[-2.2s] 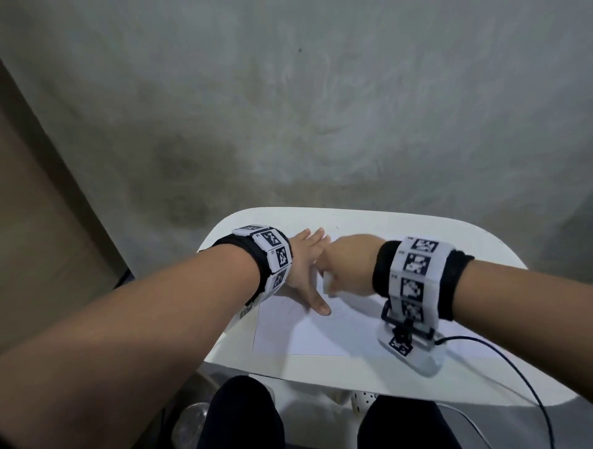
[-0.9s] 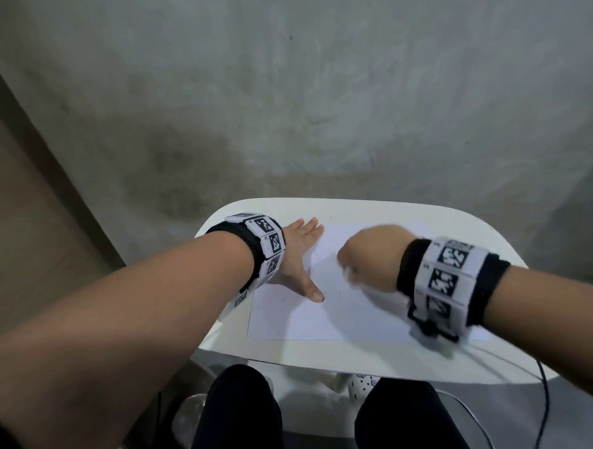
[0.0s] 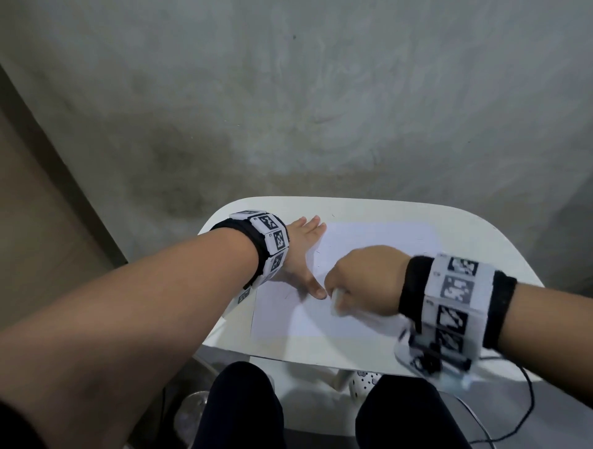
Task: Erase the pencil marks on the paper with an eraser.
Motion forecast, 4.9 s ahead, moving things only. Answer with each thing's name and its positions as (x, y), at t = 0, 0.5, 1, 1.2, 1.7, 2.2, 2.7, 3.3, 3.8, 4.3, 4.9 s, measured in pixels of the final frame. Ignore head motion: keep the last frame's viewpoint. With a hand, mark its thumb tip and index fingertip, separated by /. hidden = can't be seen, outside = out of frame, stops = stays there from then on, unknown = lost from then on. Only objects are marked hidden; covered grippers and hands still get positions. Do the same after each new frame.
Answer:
small white eraser: (336, 301) (329, 305) (375, 238) (377, 241) (378, 242) (364, 223) (326, 229) (326, 232) (321, 238) (312, 260) (321, 255)
left hand: (321, 296)/(322, 222) (319, 296)/(323, 221) (321, 297)/(322, 224) (321, 291)/(302, 226) (321, 277)/(299, 224) (289, 283)/(286, 221) (297, 296)/(304, 223) stops
right hand: (338, 295)/(349, 302) (332, 296)/(339, 296) (373, 244)/(384, 253) (374, 241)/(383, 254) (373, 242)/(383, 256) (360, 227)/(354, 230) (328, 229)/(329, 231) (328, 228)/(326, 231) (322, 237)/(319, 244) (315, 254)/(310, 253) (319, 250)/(318, 251)

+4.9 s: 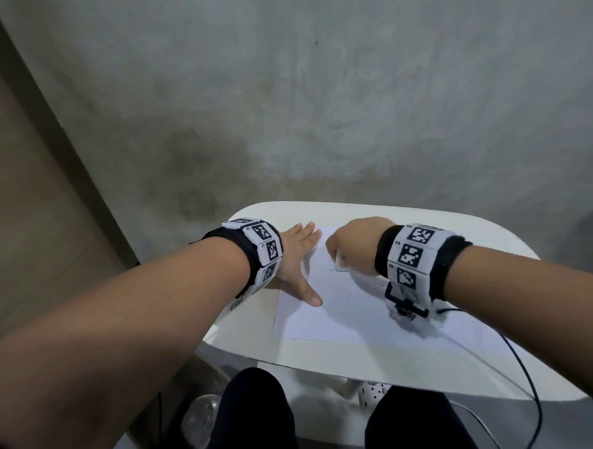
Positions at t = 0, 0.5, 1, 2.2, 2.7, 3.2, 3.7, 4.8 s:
small white eraser: (340, 262) (343, 272) (333, 298) (347, 296) (354, 280) (345, 272) (317, 310) (329, 268)
left hand: (316, 302)/(319, 228) (315, 302)/(318, 227) (314, 300)/(317, 228) (316, 301)/(316, 228) (318, 301)/(316, 228) (319, 302)/(316, 227) (296, 325)/(315, 242) (294, 325)/(313, 242)
right hand: (339, 258)/(337, 258) (343, 270)/(342, 272) (334, 293)/(333, 297) (351, 289)/(354, 291) (353, 278)/(357, 280) (346, 272)/(349, 278) (326, 304)/(329, 310) (331, 266)/(335, 264)

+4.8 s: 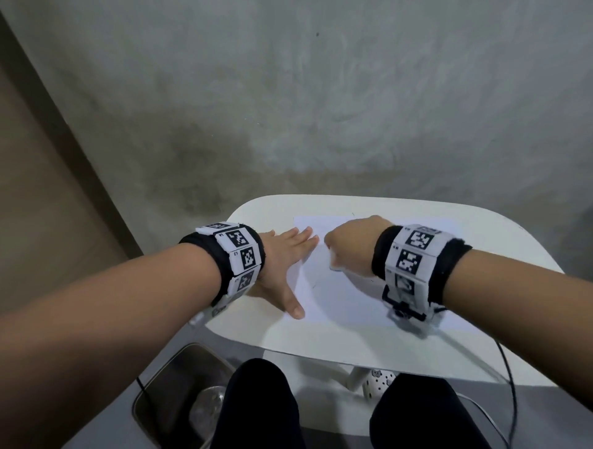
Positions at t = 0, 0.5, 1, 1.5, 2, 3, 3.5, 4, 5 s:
small white eraser: (333, 259) (319, 276) (299, 295) (316, 274) (332, 255) (353, 277) (340, 272) (351, 297) (334, 251)
right hand: (334, 257)/(339, 255) (321, 274)/(316, 273) (308, 285)/(303, 270) (326, 258)/(326, 257) (335, 254)/(334, 248) (354, 268)/(360, 275) (348, 265)/(353, 269) (356, 299)/(361, 295) (347, 248)/(345, 256)

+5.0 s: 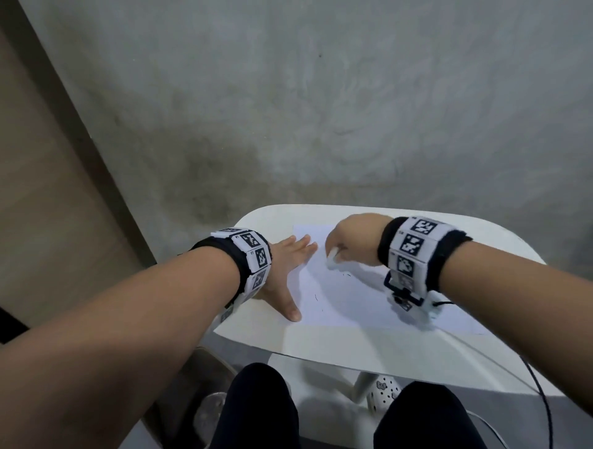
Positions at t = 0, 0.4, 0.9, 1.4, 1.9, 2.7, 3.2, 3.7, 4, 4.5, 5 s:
small white eraser: (332, 257) (357, 273) (338, 275) (324, 290) (340, 269) (421, 246) (419, 248) (378, 233) (377, 235) (375, 238) (372, 259)
left hand: (295, 319)/(313, 241) (294, 320)/(313, 242) (293, 321)/(312, 242) (293, 322)/(312, 243) (293, 320)/(312, 243) (347, 318)/(317, 254) (362, 278)/(344, 226) (335, 292)/(333, 224) stops
right hand: (343, 255)/(342, 263) (366, 274)/(363, 278) (343, 276)/(349, 279) (327, 280)/(341, 282) (344, 260)/(352, 265) (422, 238)/(417, 249) (417, 243)/(422, 250) (383, 237)/(383, 235) (408, 233)/(409, 229) (385, 243)/(387, 239) (383, 259)/(383, 254)

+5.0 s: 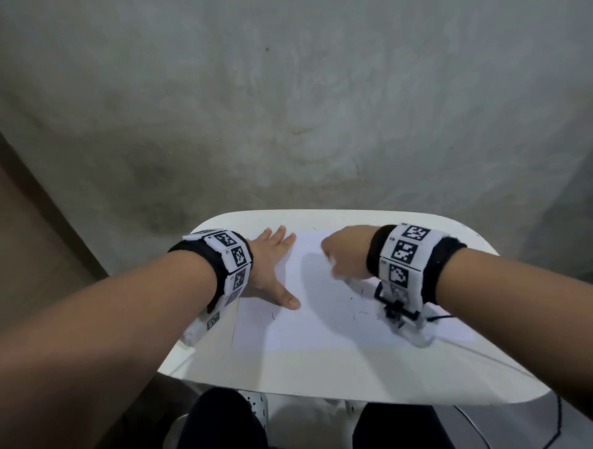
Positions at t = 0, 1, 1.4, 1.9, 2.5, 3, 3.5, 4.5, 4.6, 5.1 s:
small white eraser: (334, 267) (328, 284) (330, 250) (341, 257) (355, 265) (359, 271) (316, 238) hidden hidden (317, 267)
right hand: (344, 267)/(345, 260) (342, 283)/(340, 280) (337, 243)/(337, 250) (347, 256)/(359, 262) (357, 259)/(359, 257) (360, 268)/(368, 271) (313, 240)/(312, 241) (332, 264)/(342, 267) (325, 258)/(330, 259) (314, 259)/(318, 259)

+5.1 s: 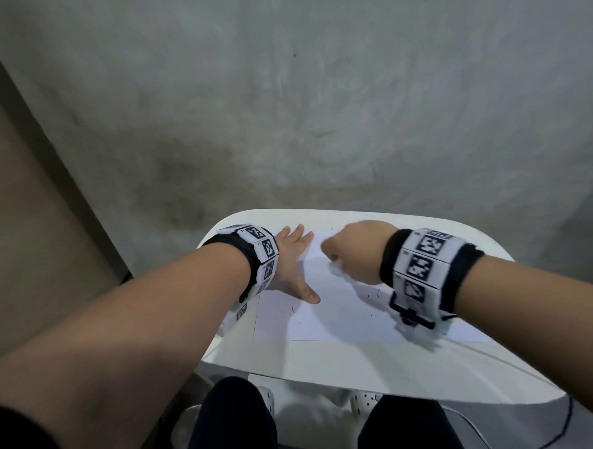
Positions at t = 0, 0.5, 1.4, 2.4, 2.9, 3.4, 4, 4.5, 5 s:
small white eraser: (335, 265) (323, 258) (357, 263) (303, 249) (305, 242) (299, 252) (307, 254) (299, 264) (289, 275)
left hand: (315, 299)/(313, 231) (316, 298)/(315, 235) (341, 333)/(342, 274) (288, 294)/(293, 229) (287, 296)/(292, 230) (288, 293)/(290, 226) (286, 297)/(290, 230) (273, 315)/(286, 237) (271, 313)/(284, 236)
right hand: (334, 256)/(337, 257) (323, 254)/(313, 249) (361, 262)/(356, 263) (305, 248)/(298, 248) (303, 239)/(303, 242) (302, 251)/(301, 249) (309, 248)/(309, 249) (289, 277)/(283, 265) (287, 279)/(286, 271)

